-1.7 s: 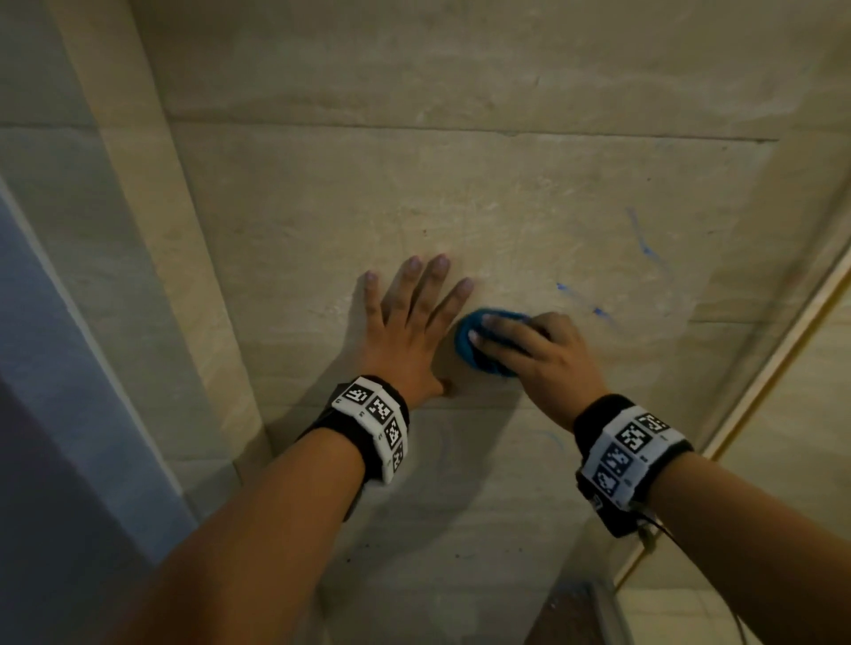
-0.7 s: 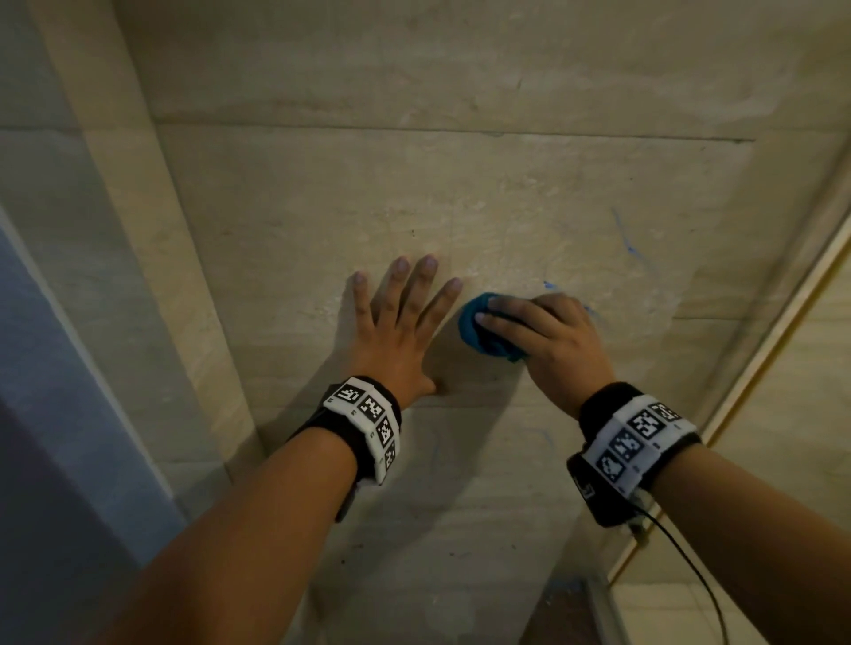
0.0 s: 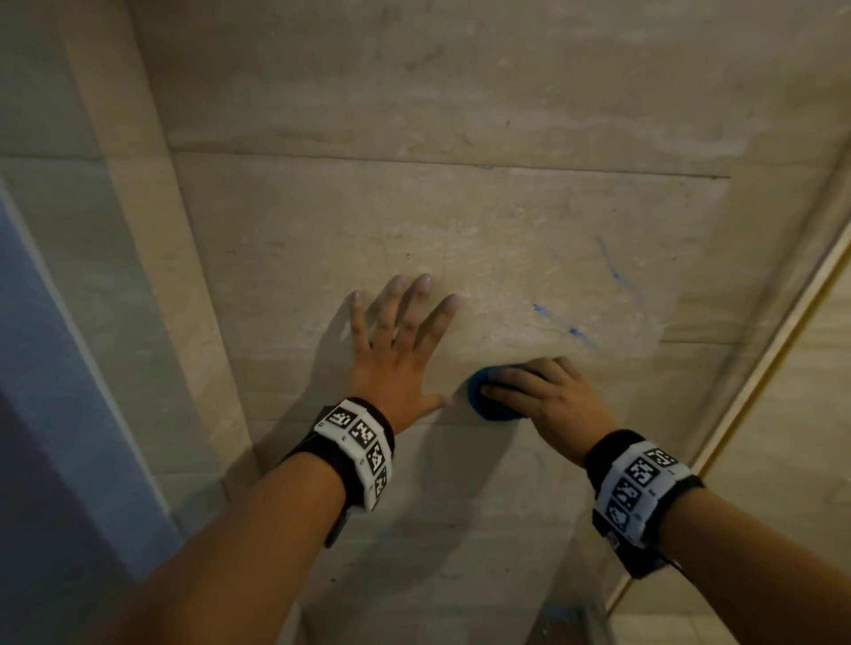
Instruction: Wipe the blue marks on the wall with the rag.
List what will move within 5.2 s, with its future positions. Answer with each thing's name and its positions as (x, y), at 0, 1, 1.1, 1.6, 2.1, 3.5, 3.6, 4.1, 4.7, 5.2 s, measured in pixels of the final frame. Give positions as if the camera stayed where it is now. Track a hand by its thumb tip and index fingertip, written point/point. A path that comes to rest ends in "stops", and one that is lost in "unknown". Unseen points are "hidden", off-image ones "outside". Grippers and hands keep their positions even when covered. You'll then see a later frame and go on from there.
blue rag: (496, 392) (551, 290) (549, 290) (578, 260) (593, 233) (621, 247) (617, 246) (605, 259) (605, 274) (580, 324)
left hand: (450, 405)/(443, 290) (487, 373)/(476, 245) (488, 372)/(474, 245) (523, 340)/(522, 208) (533, 347)/(522, 208) (539, 368)/(545, 239) stops
right hand: (519, 387)/(486, 377) (572, 303)/(553, 264) (559, 311)/(551, 264) (588, 272)/(578, 230) (609, 245)/(593, 205) (642, 264)/(621, 226) (630, 266)/(612, 227) (614, 284)/(598, 240) (609, 292)/(599, 251) (594, 330)/(570, 310)

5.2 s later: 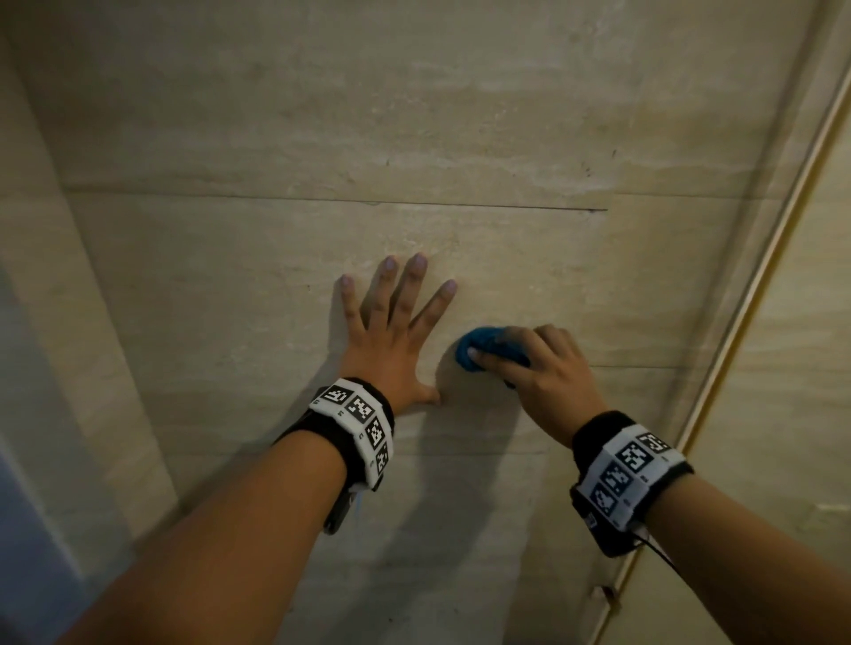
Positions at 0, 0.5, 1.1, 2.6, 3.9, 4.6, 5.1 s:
blue rag: (489, 350) (488, 368) (559, 229) (524, 336) (499, 442) (483, 406) (483, 446)
left hand: (452, 400)/(438, 270) (454, 399)/(438, 271) (454, 397)/(436, 269) (443, 434)/(434, 318) (422, 454)/(435, 361) (456, 487)/(441, 409) (445, 520)/(433, 450)
right hand: (506, 356)/(477, 337) (511, 381)/(477, 368) (574, 249)/(556, 219) (540, 353)/(520, 323) (519, 464)/(502, 434) (500, 424)/(481, 393) (501, 453)/(483, 442)

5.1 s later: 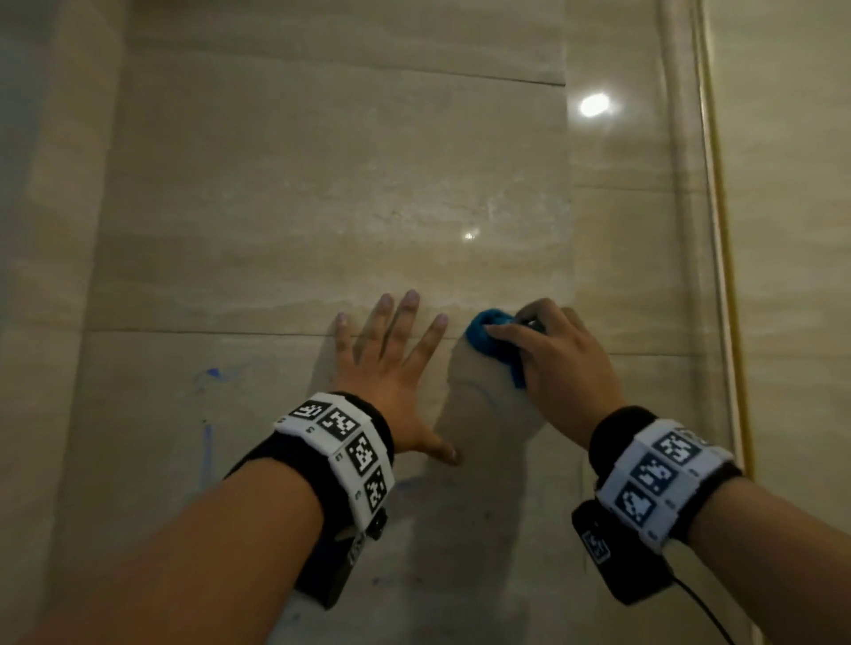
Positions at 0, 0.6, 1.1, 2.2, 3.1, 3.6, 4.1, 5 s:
blue rag: (499, 339) (508, 367) (526, 393) (481, 337) (478, 412) (488, 403) (484, 386) (486, 460)
left hand: (461, 455)/(439, 308) (464, 459)/(439, 311) (462, 461)/(438, 312) (455, 486)/(418, 347) (457, 485)/(416, 346) (460, 486)/(417, 348) (461, 484)/(416, 345) (451, 545)/(421, 391)
right hand: (521, 348)/(498, 327) (530, 376)/(507, 359) (550, 405)/(528, 387) (502, 355)/(471, 328) (506, 431)/(478, 420) (508, 414)/(482, 395) (505, 404)/(478, 379) (510, 481)/(477, 450)

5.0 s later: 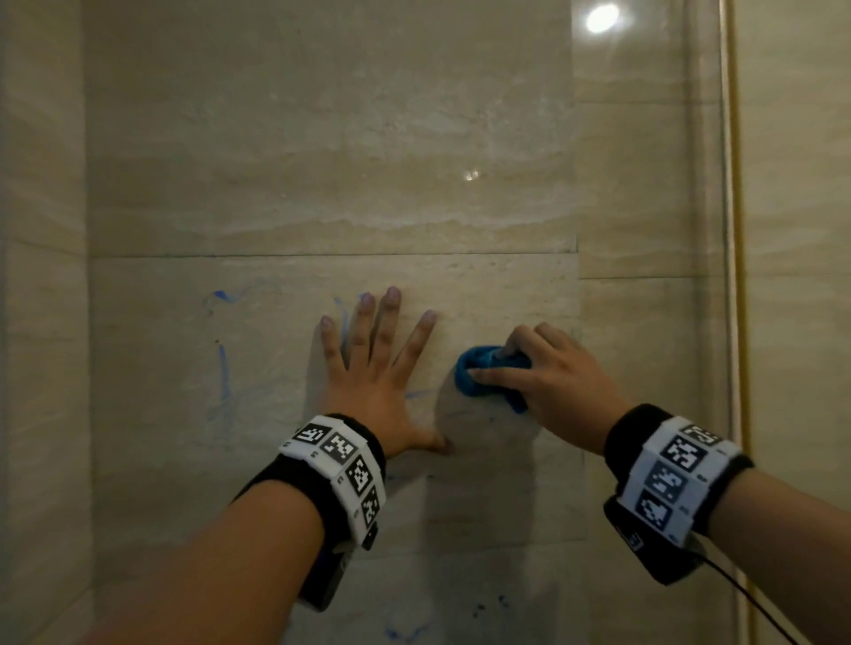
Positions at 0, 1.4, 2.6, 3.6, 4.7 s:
blue rag: (489, 371) (534, 337) (536, 383) (519, 364) (501, 440)
left hand: (458, 444)/(424, 304) (458, 445)/(423, 305) (458, 445)/(424, 305) (473, 476)/(437, 341) (472, 474)/(438, 341)
right hand: (512, 389)/(480, 361) (558, 342)/(529, 324) (555, 398)/(531, 374) (540, 368)/(514, 347) (517, 444)/(487, 428)

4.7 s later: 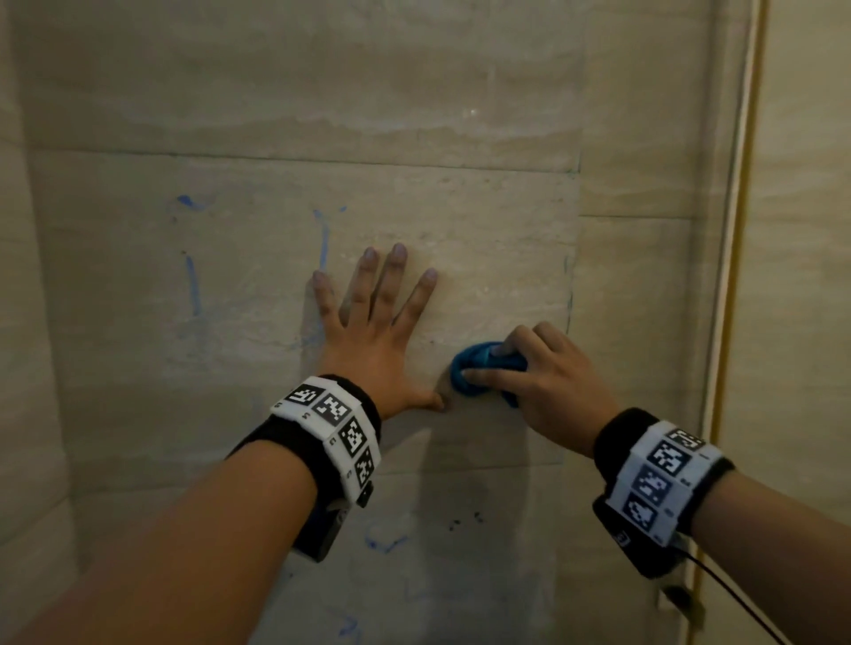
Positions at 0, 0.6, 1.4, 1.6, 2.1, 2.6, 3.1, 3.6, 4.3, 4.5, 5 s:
blue rag: (485, 368) (528, 318) (530, 327) (518, 372) (519, 343) (504, 444) (512, 373) (461, 308) (415, 350) (421, 300) (413, 340)
left hand: (454, 400)/(425, 262) (456, 403)/(424, 263) (458, 403)/(424, 262) (458, 403)/(426, 262) (457, 403)/(425, 263) (456, 403)/(424, 262) (436, 385)/(418, 258) (394, 383)/(361, 240) (393, 378)/(357, 241) stops
right hand: (501, 373)/(472, 356) (549, 322)/(522, 302) (555, 343)/(524, 316) (544, 387)/(511, 364) (538, 349)/(508, 325) (520, 455)/(491, 451) (530, 379)/(508, 351) (474, 326)/(465, 290) (430, 369)/(411, 335) (433, 311)/(419, 281) (432, 353)/(408, 326)

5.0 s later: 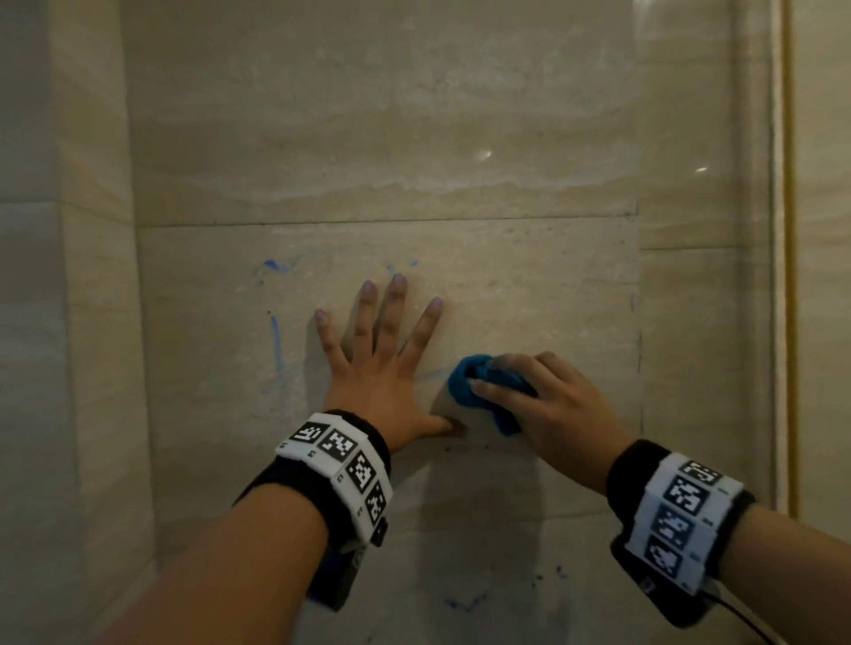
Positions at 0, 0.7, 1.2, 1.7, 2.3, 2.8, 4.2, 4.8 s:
blue rag: (484, 386) (484, 417) (461, 425) (466, 387) (486, 355) (455, 380) (406, 302) (403, 350)
left hand: (463, 422)/(430, 294) (465, 428)/(434, 304) (445, 478)/(421, 338) (448, 471)/(424, 339) (434, 474)/(419, 335) (403, 430)/(359, 285) stops
right hand: (504, 398)/(479, 371) (503, 444)/(475, 417) (484, 449)/(454, 433) (486, 417)/(458, 385) (505, 387)/(480, 350) (477, 408)/(449, 373) (431, 328)/(401, 291) (428, 377)/(397, 343)

